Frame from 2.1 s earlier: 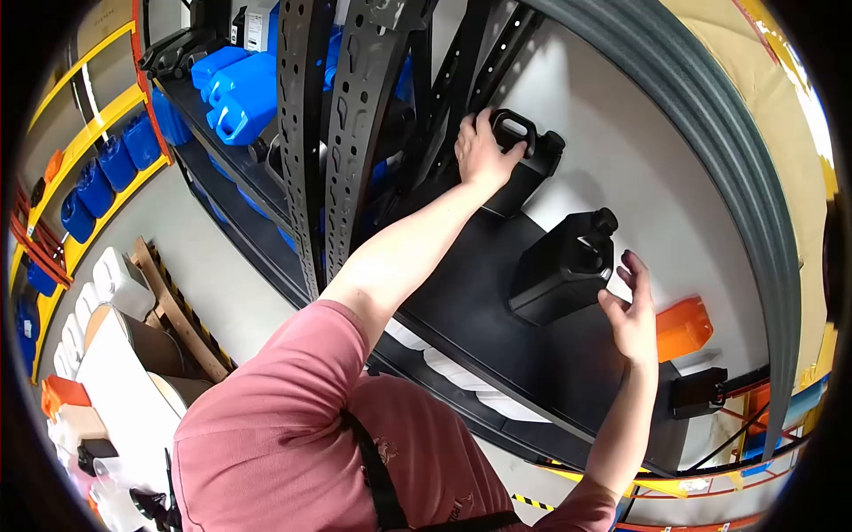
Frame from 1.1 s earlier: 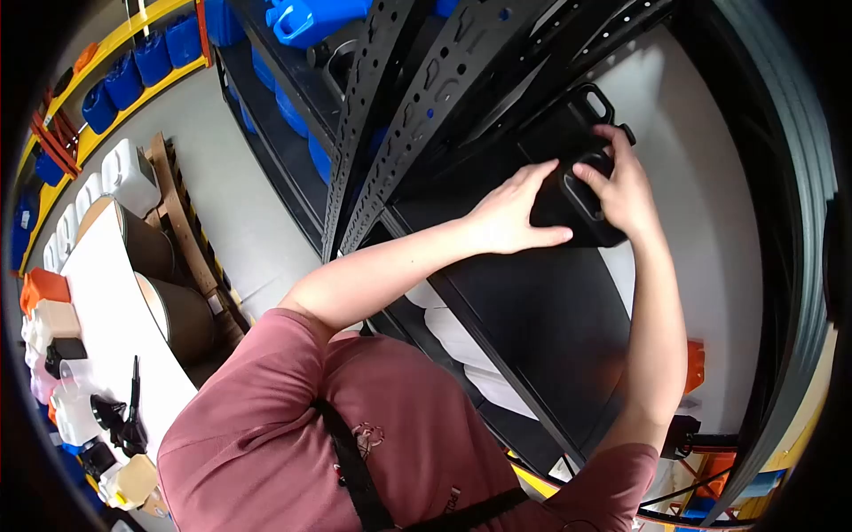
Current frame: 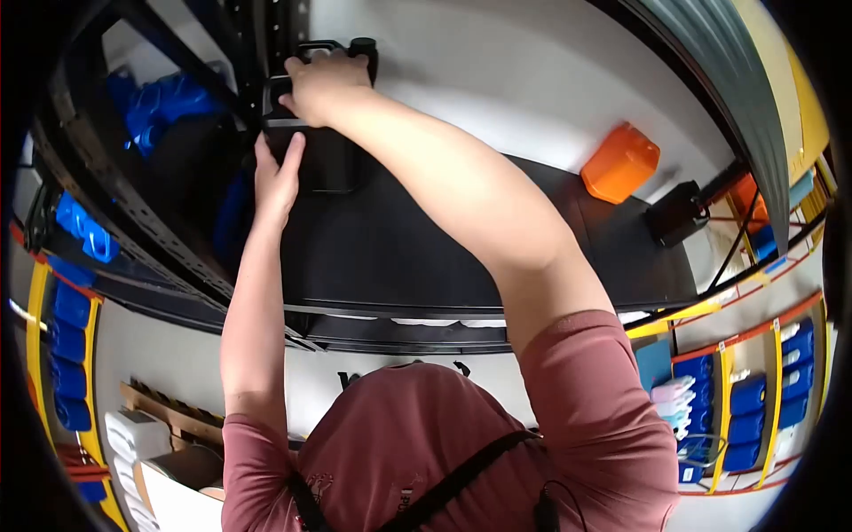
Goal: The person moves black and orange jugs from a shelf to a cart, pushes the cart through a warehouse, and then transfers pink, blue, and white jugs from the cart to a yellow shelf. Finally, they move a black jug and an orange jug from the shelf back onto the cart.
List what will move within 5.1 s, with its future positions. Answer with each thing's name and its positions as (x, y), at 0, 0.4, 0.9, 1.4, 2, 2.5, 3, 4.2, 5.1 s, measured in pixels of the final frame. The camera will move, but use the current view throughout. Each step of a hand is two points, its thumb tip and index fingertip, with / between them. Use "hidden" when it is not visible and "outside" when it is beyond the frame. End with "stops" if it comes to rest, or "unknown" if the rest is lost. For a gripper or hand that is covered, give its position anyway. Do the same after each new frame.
black plastic jug: (311, 136) (323, 114) stops
black plastic jug: (676, 213) (676, 213) (674, 212) (682, 227) (490, 249) (334, 209) (298, 182) stops
orange plastic jug: (620, 164) (620, 164) (620, 164) (620, 164) (620, 164) (620, 164) (620, 164) (615, 168) (587, 157)
left hand: (301, 132)/(273, 125) (293, 173)/(255, 156) (543, 331)/(549, 320) (576, 334)/(580, 322) (511, 288)/(428, 246) (331, 259)/(256, 173) (285, 230)/(239, 170) (392, 382)/(391, 365) unknown
right hand: (286, 100)/(301, 68) (450, 144)/(448, 91) (698, 187)/(711, 191) (713, 202)/(708, 191) (514, 240)/(497, 166) (387, 202)/(354, 104) (317, 195)/(317, 96) (623, 127)/(630, 124) (611, 143)/(617, 132)

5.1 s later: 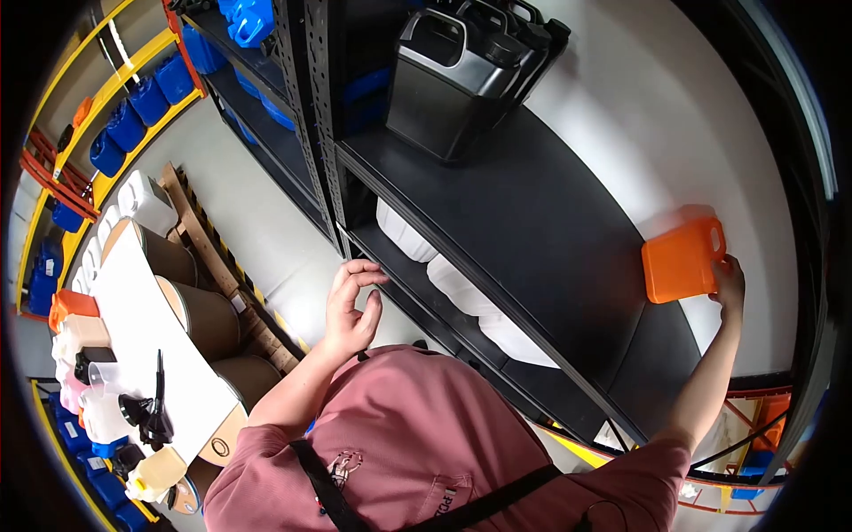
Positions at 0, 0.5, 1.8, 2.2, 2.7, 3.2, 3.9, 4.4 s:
orange plastic jug: (683, 259) (595, 128) (577, 105) (569, 108) stops
right hand: (710, 259)/(720, 256) (642, 113)/(644, 105) (616, 93)/(634, 73) (607, 231)/(635, 194) (500, 463)/(510, 454) (459, 523)/(457, 523) (478, 530)/(470, 529) outside

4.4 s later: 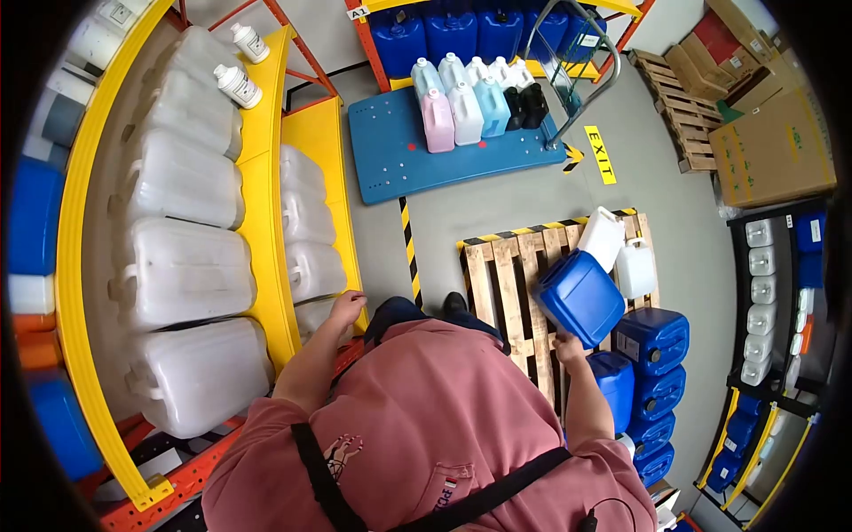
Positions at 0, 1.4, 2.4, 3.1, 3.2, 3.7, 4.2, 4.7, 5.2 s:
blue platform cart: (455, 136) (493, 107) (519, 82) (558, 89) (561, 91) (577, 100) (599, 106) (618, 115) (635, 128)
left hand: (363, 298)/(362, 295) (585, 14)/(570, 9) (600, 37)/(587, 23) (653, 60)/(645, 74) (665, 66)/(661, 85) (685, 84)/(682, 92) (701, 93)/(699, 99) (718, 111)/(716, 117) (733, 136)/(730, 140)
right hand: (551, 342)/(554, 339) (627, 232)/(626, 239) (700, 99)/(698, 100) (674, 50)/(668, 48) (674, 50)/(667, 47) (664, 41)/(655, 32) (677, 55)/(673, 53) (696, 73)/(693, 74) (715, 99)/(712, 98)

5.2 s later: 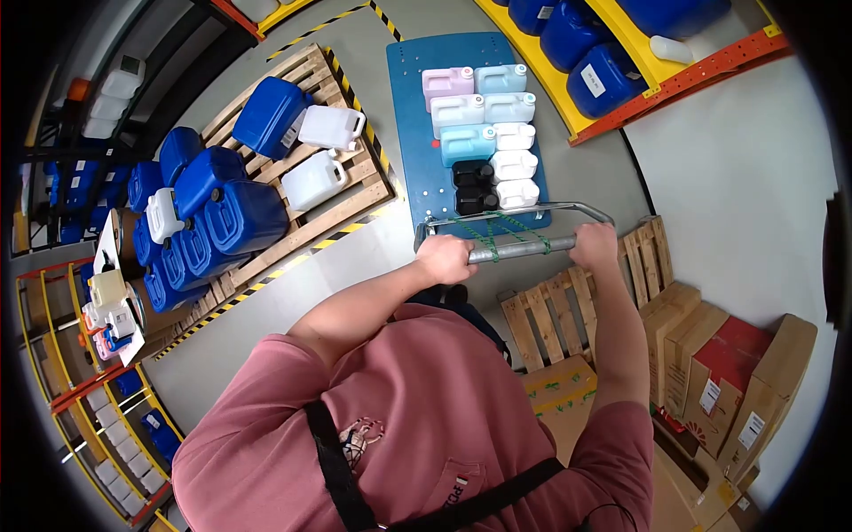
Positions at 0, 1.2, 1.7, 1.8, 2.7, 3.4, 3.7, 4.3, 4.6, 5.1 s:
blue platform cart: (466, 133) (405, 265) (400, 315) (403, 327) (347, 389) (306, 448) (283, 454) (266, 477) (257, 484) (237, 484)
left hand: (473, 266)/(462, 262) (376, 360)/(373, 349) (354, 385)/(351, 373) (351, 391)/(347, 379) (321, 440)/(320, 429) (277, 457)/(278, 450) (264, 467)/(263, 460) (239, 469)/(239, 463) (231, 472)/(231, 467) (219, 476)/(219, 471)
right hand: (577, 247)/(580, 241) (481, 382)/(484, 375) (448, 411)/(454, 405) (443, 416)/(450, 410) (400, 467)/(408, 461) (335, 490)/(343, 487) (320, 496)/(327, 492) (282, 502)/(286, 500) (271, 504)/(275, 502) (253, 505)/(256, 503)

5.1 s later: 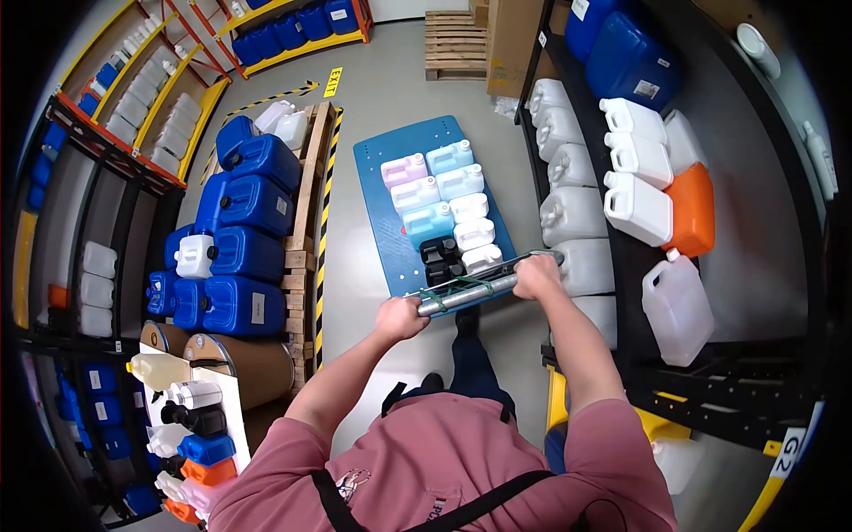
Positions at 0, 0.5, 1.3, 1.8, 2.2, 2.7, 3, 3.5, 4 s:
blue platform cart: (429, 210) (441, 294) (449, 422) (445, 479) (441, 523) outside outside outside outside
left hand: (423, 318)/(416, 314) (422, 421)/(415, 414) (429, 518)/(424, 512) outside outside outside outside outside outside
right hand: (526, 284)/(524, 282) (526, 398)/(527, 391) (518, 505)/(520, 498) outside/(527, 530) outside outside outside outside outside

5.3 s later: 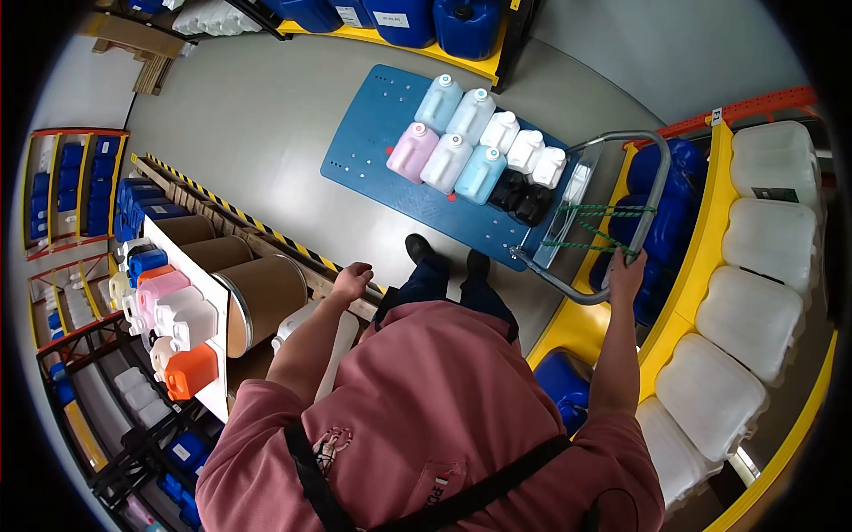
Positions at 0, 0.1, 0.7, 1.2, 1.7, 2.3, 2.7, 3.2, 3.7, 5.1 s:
blue platform cart: (450, 162) (455, 166) (467, 174) (467, 173) (466, 173) (471, 175) (471, 175) (471, 175) (471, 175) hidden
pink plastic jug: (413, 152) (413, 152) (413, 152) (413, 152) (413, 152) (413, 152) (413, 152) (415, 104) (352, 161) outside
left hand: (369, 274)/(367, 269) (371, 274)/(369, 268) (374, 275)/(371, 269) (373, 272)/(371, 267) (368, 268)/(367, 263) (327, 268)/(327, 264) (323, 273)/(323, 271) (372, 225)/(372, 224) (318, 221)/(330, 229) (410, 506)/(403, 492)
right hand: (620, 247)/(638, 244) (629, 251)/(645, 251) (652, 270)/(666, 274) (655, 273)/(669, 278) (657, 275)/(672, 284) (547, 229)/(562, 226) (433, 182)/(449, 191) (436, 182)/(450, 185) (394, 177)/(396, 165) (340, 523)/(335, 523)

